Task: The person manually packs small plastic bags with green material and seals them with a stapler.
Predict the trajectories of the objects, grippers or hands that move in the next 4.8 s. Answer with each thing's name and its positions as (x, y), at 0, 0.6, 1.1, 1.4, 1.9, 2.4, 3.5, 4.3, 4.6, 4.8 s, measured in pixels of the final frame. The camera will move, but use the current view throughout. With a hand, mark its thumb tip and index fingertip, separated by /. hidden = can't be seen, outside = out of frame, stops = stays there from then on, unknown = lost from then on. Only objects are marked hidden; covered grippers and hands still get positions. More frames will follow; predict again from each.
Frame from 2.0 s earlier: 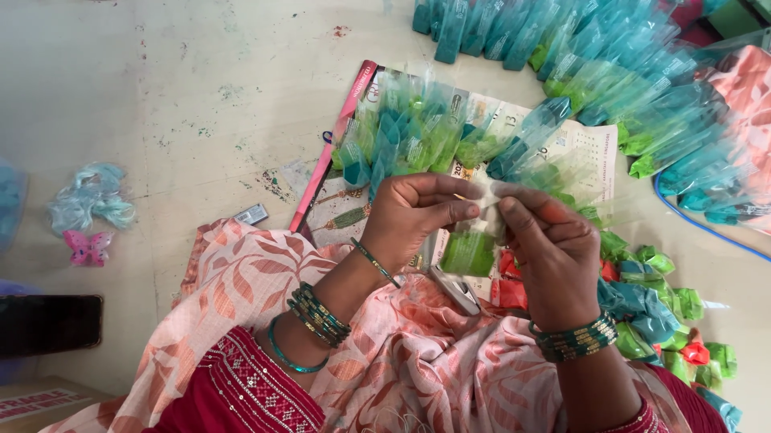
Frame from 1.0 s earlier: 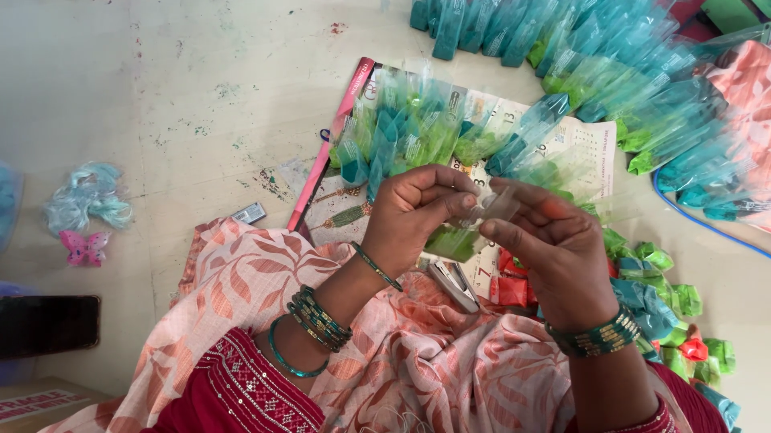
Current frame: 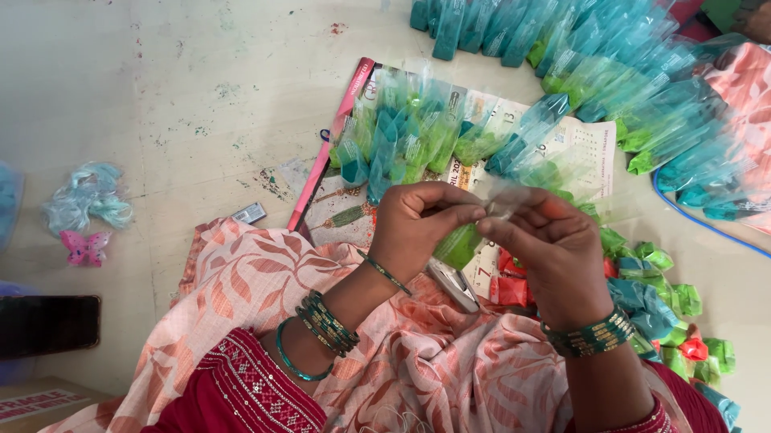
left hand: (475, 213)/(478, 206) (464, 201)/(473, 191) (456, 206)/(467, 206) (468, 207)/(475, 187) (467, 197)/(477, 190) (469, 204)/(479, 179) (461, 198)/(469, 182) (469, 204)/(474, 182) (471, 212)/(481, 211) (461, 203)/(472, 207)
right hand: (495, 221)/(498, 196) (503, 214)/(495, 202) (498, 217)/(502, 198) (499, 212)/(502, 197) (496, 210)/(490, 195) (497, 211)/(496, 194) (497, 223)/(478, 214) (486, 216)/(478, 203) (498, 208)/(497, 196) (488, 216)/(487, 200)

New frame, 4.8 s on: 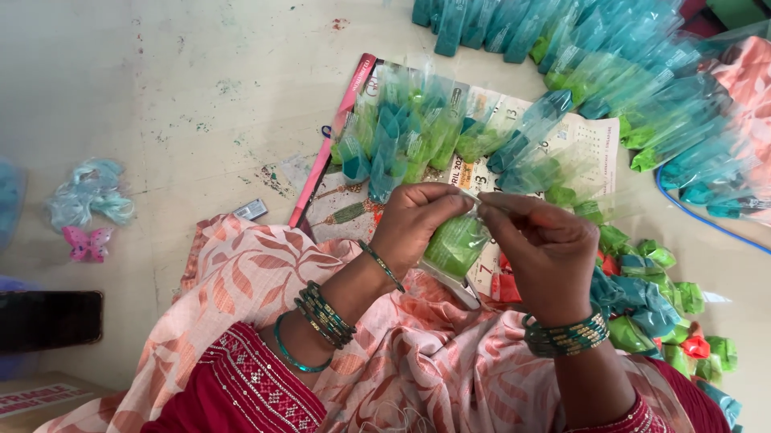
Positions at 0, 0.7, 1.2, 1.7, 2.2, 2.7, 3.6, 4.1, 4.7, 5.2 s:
small clear bag of green material: (455, 245) (453, 244) (458, 243) (456, 233) (471, 228) (449, 207) (451, 206) (460, 204) (456, 205) (462, 224)
left hand: (462, 201)/(474, 205) (462, 201)/(471, 206) (469, 207)/(474, 208) (458, 200)/(469, 206) (414, 170)/(442, 174) (425, 179)/(456, 187) (424, 188)/(447, 183) (430, 191)/(449, 184) (428, 191)/(447, 183) (453, 194)/(470, 191)
right hand: (490, 214)/(489, 198) (495, 226)/(482, 201) (492, 207)/(491, 196) (490, 213)/(488, 207) (490, 212)/(491, 205) (483, 205)/(489, 202) (490, 201)/(495, 199) (497, 198)/(502, 196) (492, 200)/(498, 198) (485, 202)/(487, 198)

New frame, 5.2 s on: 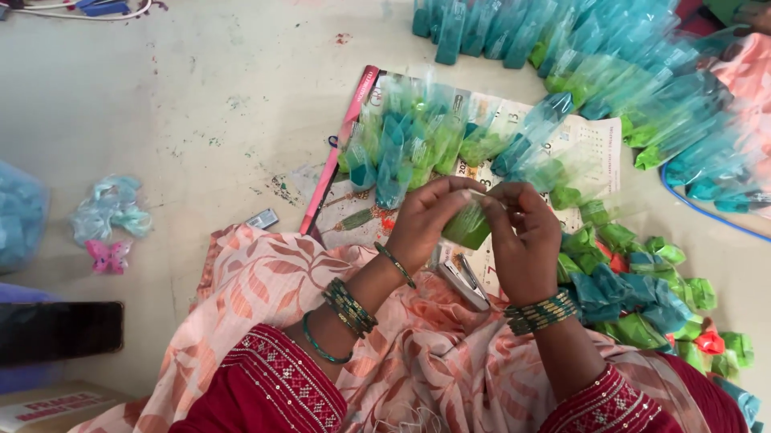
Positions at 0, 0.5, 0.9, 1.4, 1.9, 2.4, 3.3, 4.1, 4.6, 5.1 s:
small clear bag of green material: (467, 224) (456, 228) (447, 232) (453, 226) (468, 218) (467, 217) (464, 215) (468, 230) (472, 220) (473, 219)
left hand: (457, 195)/(474, 191) (457, 197)/(464, 187) (447, 196)/(458, 191) (447, 199)/(451, 171) (457, 186)/(468, 190) (463, 195)/(465, 191) (450, 185)/(466, 189) (432, 196)/(444, 195) (434, 203)/(446, 204) (434, 206)/(447, 206)
right hand: (489, 201)/(491, 198) (479, 211)/(475, 198) (480, 214)/(474, 199) (474, 225)/(460, 213) (498, 205)/(486, 192) (511, 202)/(495, 188) (495, 207)/(491, 199) (482, 223)/(485, 221) (484, 215)/(483, 216) (492, 215)/(490, 218)

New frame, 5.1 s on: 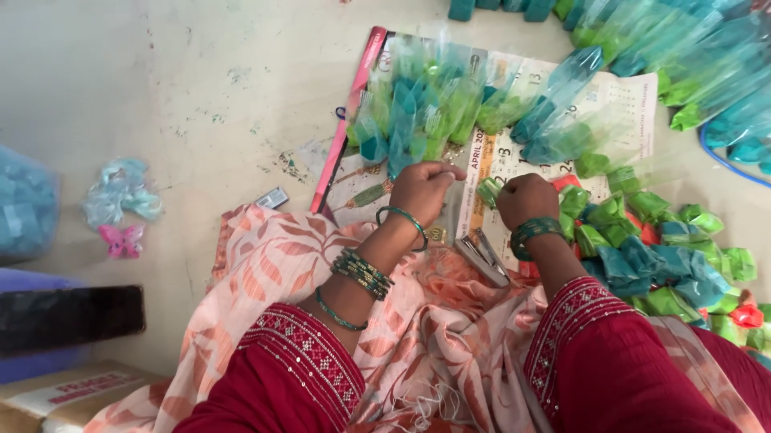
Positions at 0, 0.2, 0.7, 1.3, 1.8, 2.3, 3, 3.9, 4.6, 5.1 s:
small clear bag of green material: (489, 191) (486, 189) (487, 185) (487, 205) (500, 210) (492, 205) (488, 196) (479, 195) (495, 178) (490, 174)
left hand: (450, 177)/(463, 177) (451, 178)/(464, 178) (453, 178)/(466, 179) (473, 169)/(484, 165) (490, 184)/(488, 179) (484, 178)/(490, 180) (483, 175)/(487, 170) (491, 200)/(491, 192) (504, 190)/(505, 172) (505, 176)/(507, 163)
right hand: (508, 186)/(507, 189) (503, 184)/(505, 191) (499, 182)/(506, 188) (511, 194)/(515, 200) (524, 186)/(521, 188) (521, 193)/(513, 181) (510, 198)/(503, 181) (502, 216)/(506, 195) (516, 191)/(517, 189) (505, 188)/(506, 188)

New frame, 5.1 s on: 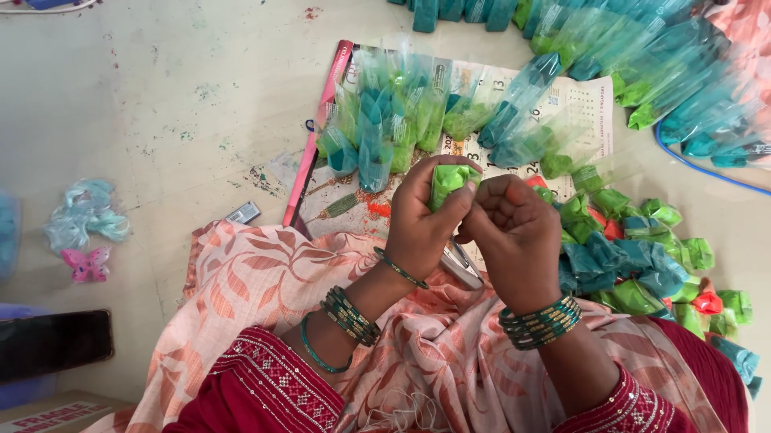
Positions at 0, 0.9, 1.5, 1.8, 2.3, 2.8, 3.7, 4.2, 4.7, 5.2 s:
small clear bag of green material: (453, 184) (447, 184) (449, 184) (418, 174) (415, 174) (436, 184) (445, 189) (445, 176) (404, 178) (436, 201)
small metal stapler: (460, 265) (460, 265) (460, 265) (457, 273) (442, 244) (457, 227) (471, 230) (460, 214) (439, 243) (459, 262)
left hand: (468, 186)/(470, 172) (462, 182)/(465, 177) (462, 182)/(458, 174) (429, 160)/(435, 150) (425, 165)/(435, 157) (450, 185)/(454, 177) (450, 213)/(458, 192) (455, 181)/(455, 178) (388, 154)/(401, 159) (429, 177)/(434, 181)
right hand: (469, 198)/(470, 198) (467, 204)/(464, 194) (464, 200)/(465, 204) (448, 246)/(460, 234) (436, 234)/(443, 224) (452, 239)/(442, 225) (450, 230)/(464, 240) (449, 215)/(451, 217) (432, 251)/(451, 231) (444, 202)/(446, 193)

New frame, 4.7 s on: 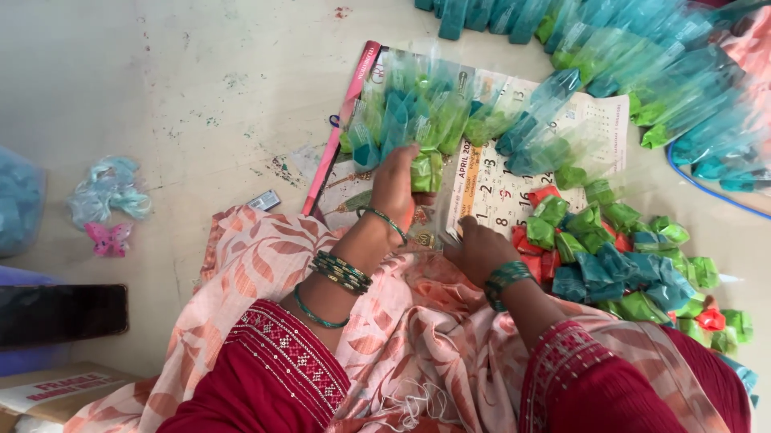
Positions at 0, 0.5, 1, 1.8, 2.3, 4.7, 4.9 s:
small clear bag of green material: (425, 172) (455, 195) hidden hidden hidden hidden hidden
small metal stapler: (453, 238) (473, 256) (473, 256) (473, 256) (473, 256) hidden hidden
small clear bag of green material: (420, 154) (420, 154) (420, 154) (454, 163) (468, 235) (444, 233) (445, 231)
left hand: (411, 148)/(423, 154) (449, 173)/(453, 178) (423, 180)/(424, 184) (410, 156)/(416, 168) (457, 212)/(480, 206) (440, 211)/(454, 201) (439, 212)/(453, 203)
right hand: (445, 246)/(465, 228) (465, 195)/(465, 187) (697, 234)/(704, 245) (485, 154)/(482, 151) (544, 228)/(541, 216) unknown

